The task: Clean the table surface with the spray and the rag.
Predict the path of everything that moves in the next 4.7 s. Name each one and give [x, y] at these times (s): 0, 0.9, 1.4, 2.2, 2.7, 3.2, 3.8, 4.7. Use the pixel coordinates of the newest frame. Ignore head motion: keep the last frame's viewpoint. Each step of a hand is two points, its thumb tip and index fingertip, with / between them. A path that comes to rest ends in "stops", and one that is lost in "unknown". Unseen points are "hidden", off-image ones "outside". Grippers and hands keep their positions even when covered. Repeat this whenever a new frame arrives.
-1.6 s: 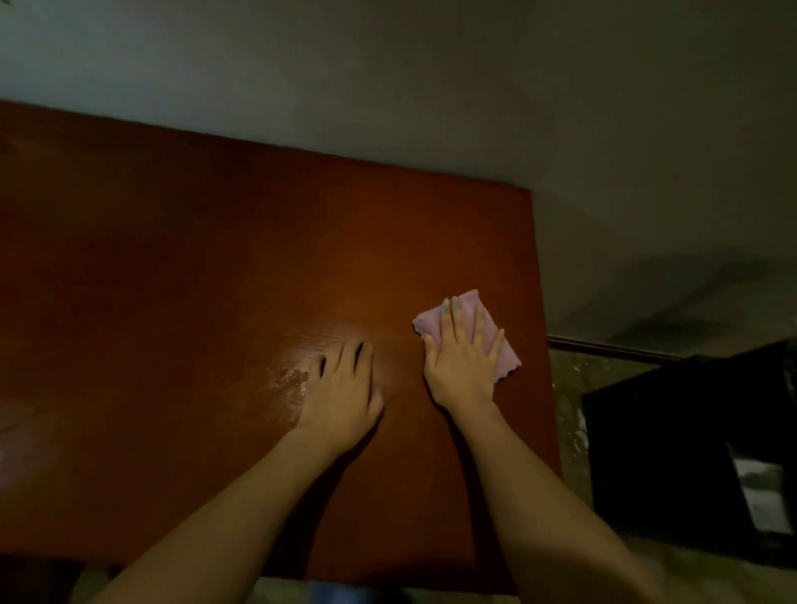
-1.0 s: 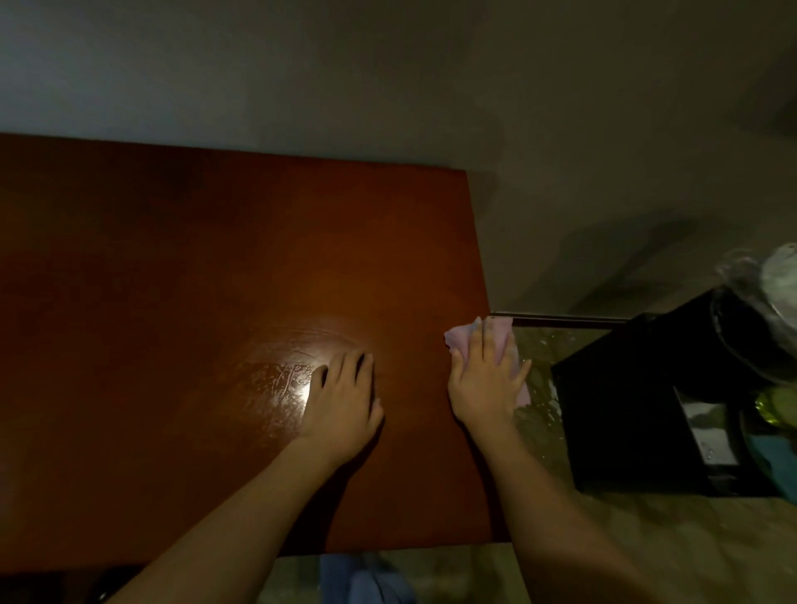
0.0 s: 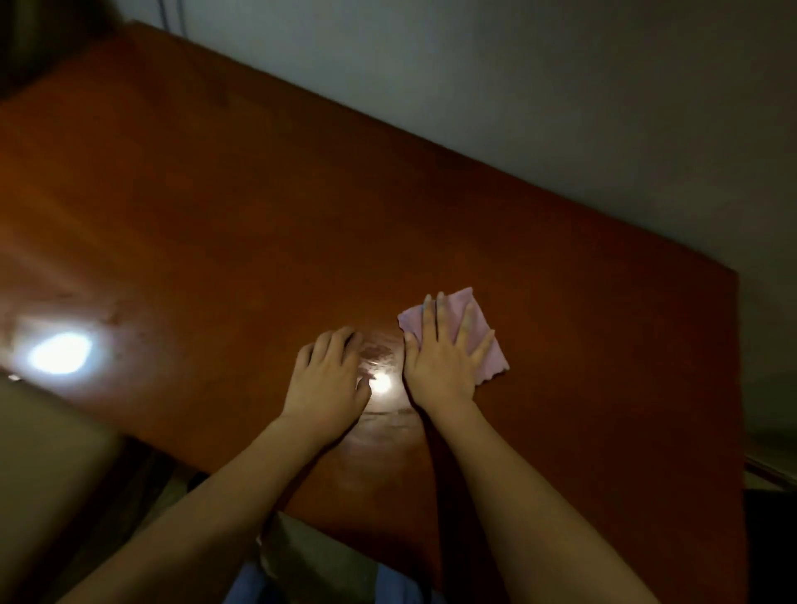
pink cleaning rag: [453, 340] [96, 174] outside [98, 188] [298, 280] [502, 361] [698, 468] [645, 465]
left hand: [363, 380]/[348, 346] [8, 221]/[12, 212] outside [32, 256]/[14, 230] [224, 318]/[204, 282] [415, 397]/[398, 356] [558, 468]/[555, 421] [527, 457]/[510, 419]
right hand: [411, 330]/[435, 293] [47, 175]/[64, 138] outside [51, 201]/[59, 162] [253, 282]/[268, 244] [465, 359]/[473, 315] [665, 447]/[672, 408] [603, 439]/[618, 404]

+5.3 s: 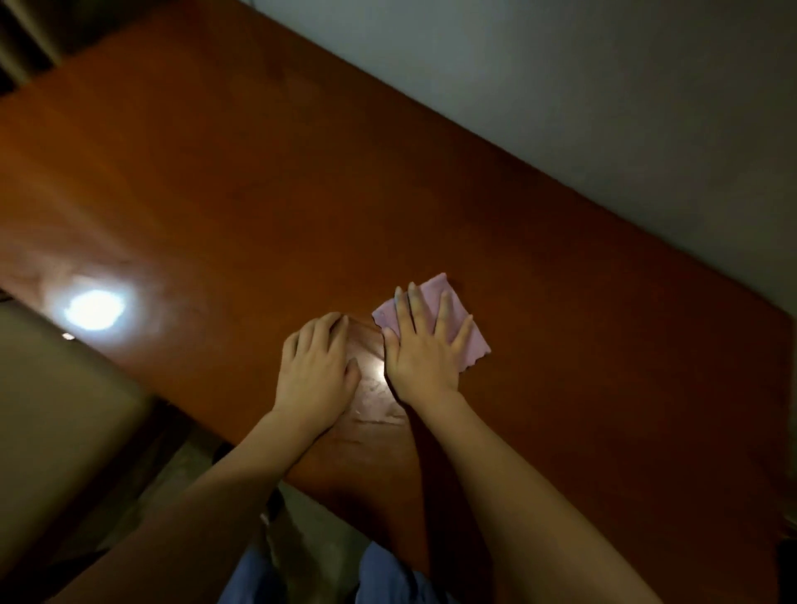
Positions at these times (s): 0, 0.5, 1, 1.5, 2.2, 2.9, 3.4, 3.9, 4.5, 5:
pink cleaning rag: [432, 329] [227, 218] [69, 136] [0, 108] [114, 176] [432, 350] [651, 487] [768, 587] [702, 560] [459, 393]
left hand: [349, 363]/[336, 332] [135, 254]/[120, 220] outside outside [49, 240]/[30, 215] [338, 406]/[323, 362] [522, 495]/[511, 446] [644, 556]/[636, 495] [578, 531]/[574, 473] [380, 404]/[367, 356]
right hand: [389, 324]/[404, 283] [180, 220]/[193, 177] [18, 141]/[27, 101] outside [63, 186]/[71, 146] [388, 346]/[405, 303] [615, 473]/[623, 421] [725, 553]/[756, 518] [666, 540]/[667, 481] [414, 393]/[424, 340]

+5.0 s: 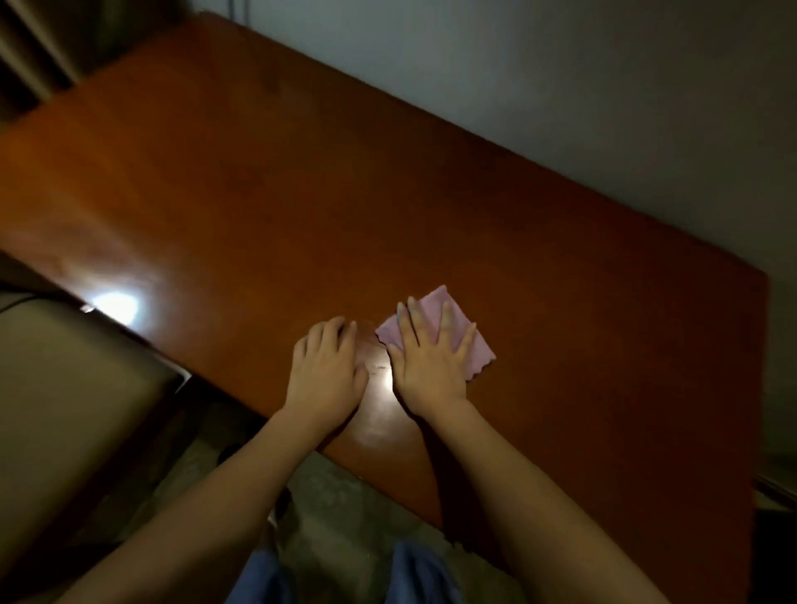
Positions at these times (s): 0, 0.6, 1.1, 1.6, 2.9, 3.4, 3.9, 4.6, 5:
pink cleaning rag: [435, 342] [171, 208] [46, 152] outside [476, 355] [679, 508] outside [512, 433] [305, 315]
left hand: [362, 354]/[350, 313] [91, 244]/[74, 219] outside outside [382, 384]/[361, 343] [542, 502]/[530, 446] [592, 559]/[583, 496] [409, 429]/[397, 379] [218, 340]/[197, 301]
right hand: [391, 340]/[403, 299] [118, 212]/[144, 184] outside/[4, 131] outside [436, 357]/[439, 315] [637, 488]/[642, 438] [705, 595]/[714, 540] [466, 424]/[479, 373] [253, 318]/[269, 277]

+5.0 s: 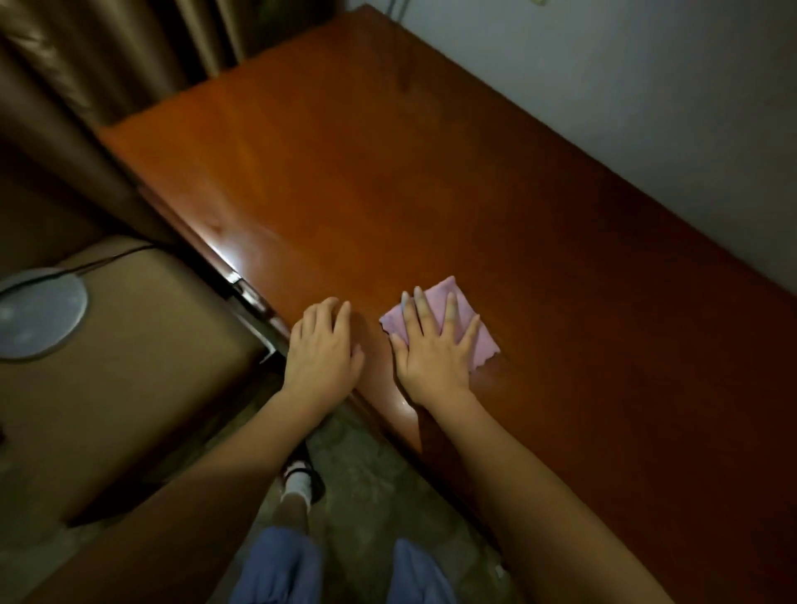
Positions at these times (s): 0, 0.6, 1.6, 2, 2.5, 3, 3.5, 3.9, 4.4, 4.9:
pink cleaning rag: [440, 334] [237, 183] [164, 140] [268, 218] [481, 398] outside outside outside [635, 575] [373, 325]
left hand: [357, 341]/[342, 298] [151, 206]/[137, 183] [127, 205]/[105, 179] [194, 233]/[176, 209] [386, 390]/[373, 340] [638, 590]/[636, 522] outside outside [555, 507]/[557, 446] [305, 305]/[300, 260]
right hand: [392, 327]/[409, 288] [184, 184]/[207, 160] [120, 151]/[119, 120] [221, 219]/[236, 193] [435, 383]/[453, 341] outside/[755, 581] outside outside [589, 559]/[611, 501] [326, 318]/[351, 280]

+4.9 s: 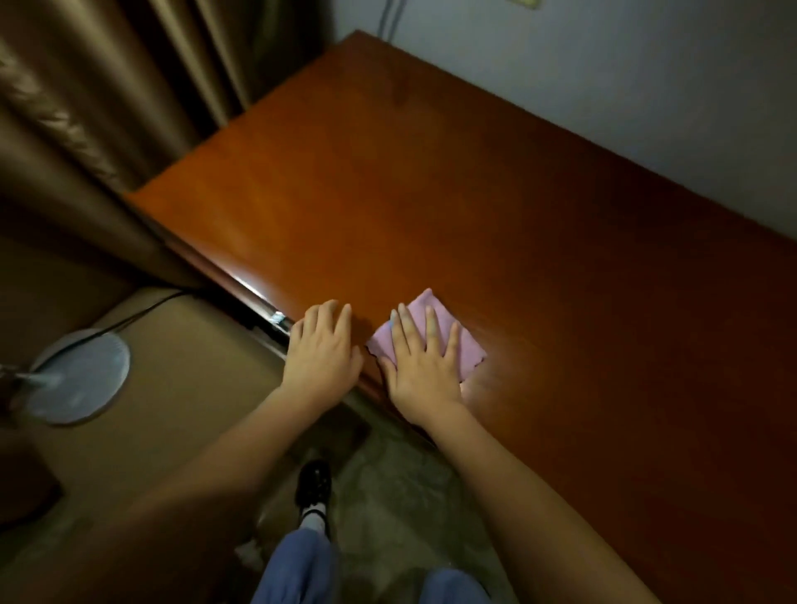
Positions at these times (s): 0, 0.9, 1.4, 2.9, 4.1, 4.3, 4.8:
pink cleaning rag: [426, 347] [184, 198] [239, 236] outside outside outside hidden
left hand: [358, 338]/[346, 295] [139, 271]/[118, 244] [188, 280]/[175, 252] outside outside outside outside
right hand: [381, 348]/[396, 306] [143, 210]/[151, 173] [199, 249]/[208, 212] outside outside outside unknown

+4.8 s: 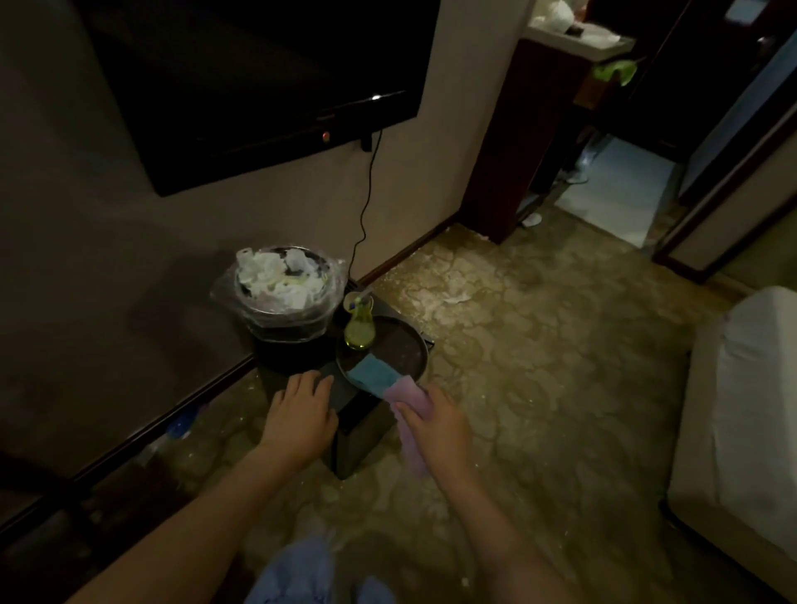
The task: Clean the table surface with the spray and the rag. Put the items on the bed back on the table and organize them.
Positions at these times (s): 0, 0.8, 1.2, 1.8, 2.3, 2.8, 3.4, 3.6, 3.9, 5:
pink cleaning rag: [410, 416] [420, 329] [401, 344] [399, 353] [400, 353] [401, 351] [407, 332] [407, 332] [407, 332] hidden
left hand: [337, 402]/[332, 364] [385, 336]/[374, 326] [379, 358]/[364, 351] [392, 367]/[369, 353] [397, 358]/[379, 349] [398, 358]/[378, 347] [386, 341]/[375, 331] [382, 331]/[368, 326] [335, 372]/[306, 370] unknown
right hand: [401, 400]/[411, 388] [414, 317]/[419, 312] [395, 337]/[396, 330] [396, 353]/[392, 344] [401, 344]/[403, 340] [409, 340]/[402, 334] [428, 325]/[418, 318] [416, 318]/[403, 305] [357, 338]/[344, 336] unknown

